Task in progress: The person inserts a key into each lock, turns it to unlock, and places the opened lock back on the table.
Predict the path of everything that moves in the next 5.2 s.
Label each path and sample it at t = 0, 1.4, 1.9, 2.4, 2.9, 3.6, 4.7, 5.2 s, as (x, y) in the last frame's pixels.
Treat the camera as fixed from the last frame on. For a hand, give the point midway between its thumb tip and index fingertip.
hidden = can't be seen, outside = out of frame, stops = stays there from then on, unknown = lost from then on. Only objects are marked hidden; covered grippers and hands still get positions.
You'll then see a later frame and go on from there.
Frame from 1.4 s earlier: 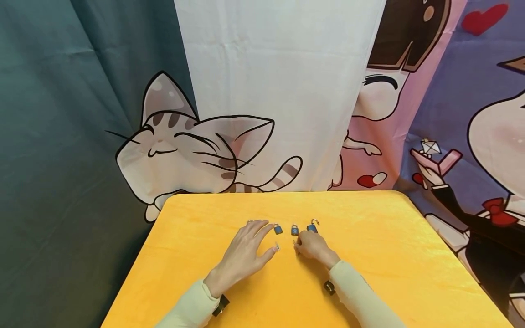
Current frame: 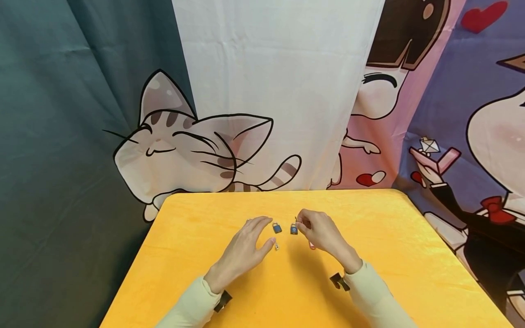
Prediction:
small silver keys on a ring: (296, 220) (284, 230) (282, 235) (281, 231) (280, 231) (284, 229) (305, 225) (308, 228)
left hand: (274, 230) (282, 233) (279, 234) (278, 232) (278, 232) (281, 228) (293, 212) (297, 218)
right hand: (296, 227) (285, 238) (285, 235) (279, 237) (280, 237) (287, 237) (309, 236) (312, 240)

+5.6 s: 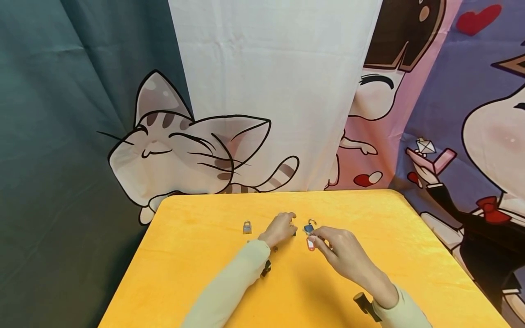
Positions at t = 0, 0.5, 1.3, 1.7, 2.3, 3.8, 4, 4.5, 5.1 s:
small blue padlock: hidden hidden (298, 229) (300, 227) (302, 219) (286, 206) (284, 207) (279, 209) (276, 213)
small silver keys on a ring: (308, 232) (306, 233) (308, 235) (309, 234) (309, 232) (300, 221) (297, 222) (289, 221) (286, 223)
left hand: (296, 223) (295, 227) (298, 233) (301, 234) (306, 224) (289, 209) (286, 207) (276, 209) (275, 213)
right hand: (311, 244) (310, 245) (312, 245) (312, 245) (313, 242) (302, 231) (300, 231) (292, 231) (286, 231)

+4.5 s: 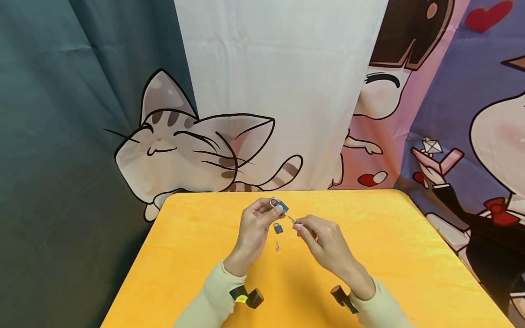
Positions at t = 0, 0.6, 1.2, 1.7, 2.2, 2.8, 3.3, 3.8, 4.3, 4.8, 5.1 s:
small blue padlock: (281, 207) (280, 211) (282, 216) (285, 216) (288, 219) (290, 220) (289, 220) (286, 220) (282, 220) (279, 221) (278, 223)
small silver keys on a ring: (292, 220) (289, 221) (289, 224) (291, 223) (294, 227) (295, 229) (294, 230) (292, 229) (289, 230) (280, 236) (278, 239)
left hand: (279, 207) (278, 212) (280, 217) (286, 219) (289, 223) (291, 224) (291, 225) (289, 225) (284, 225) (282, 227) (281, 229)

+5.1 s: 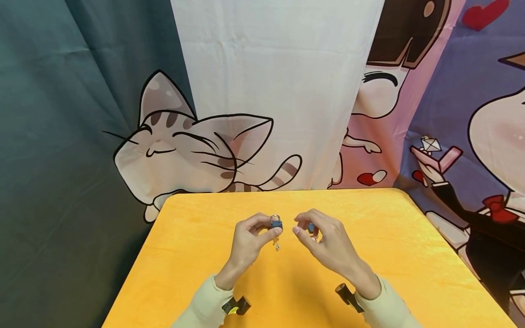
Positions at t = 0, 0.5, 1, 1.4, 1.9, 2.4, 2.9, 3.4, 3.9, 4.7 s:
small blue padlock: (276, 223) (279, 229) (279, 233) (277, 236) (278, 237) (278, 237) (279, 237) (280, 236) (280, 233) (284, 227)
left hand: (280, 229) (282, 234) (282, 237) (282, 240) (282, 241) (280, 240) (279, 238) (278, 237) (279, 237) (286, 231)
right hand: (294, 228) (289, 229) (284, 236) (285, 239) (286, 237) (289, 235) (293, 240) (290, 239) (294, 225) (299, 240)

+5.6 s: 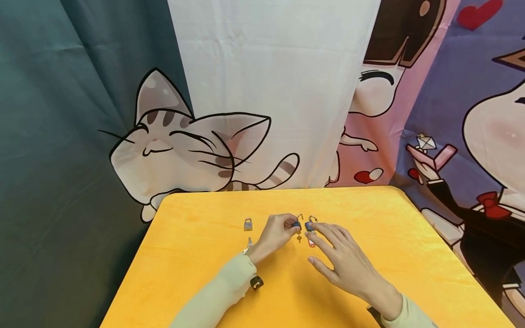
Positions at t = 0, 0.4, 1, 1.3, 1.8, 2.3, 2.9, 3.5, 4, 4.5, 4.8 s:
left hand: (300, 227) (303, 234) (303, 236) (302, 234) (301, 229) (299, 226) (298, 218) (292, 212) (283, 217) (274, 221) (271, 223)
right hand: (306, 248) (309, 252) (308, 253) (308, 253) (308, 253) (309, 254) (309, 252) (308, 243) (304, 233) (297, 222) (291, 219)

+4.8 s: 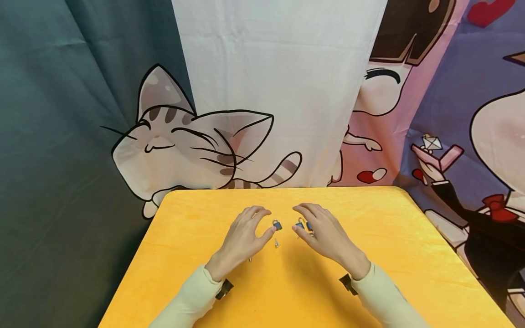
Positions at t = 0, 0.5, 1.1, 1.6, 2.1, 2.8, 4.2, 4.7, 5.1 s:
small silver key: (276, 242) (276, 242) (276, 242) (276, 242) (275, 242) (275, 241) (275, 234) (278, 223) (282, 219)
right hand: (292, 219) (284, 222) (277, 234) (276, 243) (275, 247) (277, 245) (280, 236) (283, 227) (283, 224)

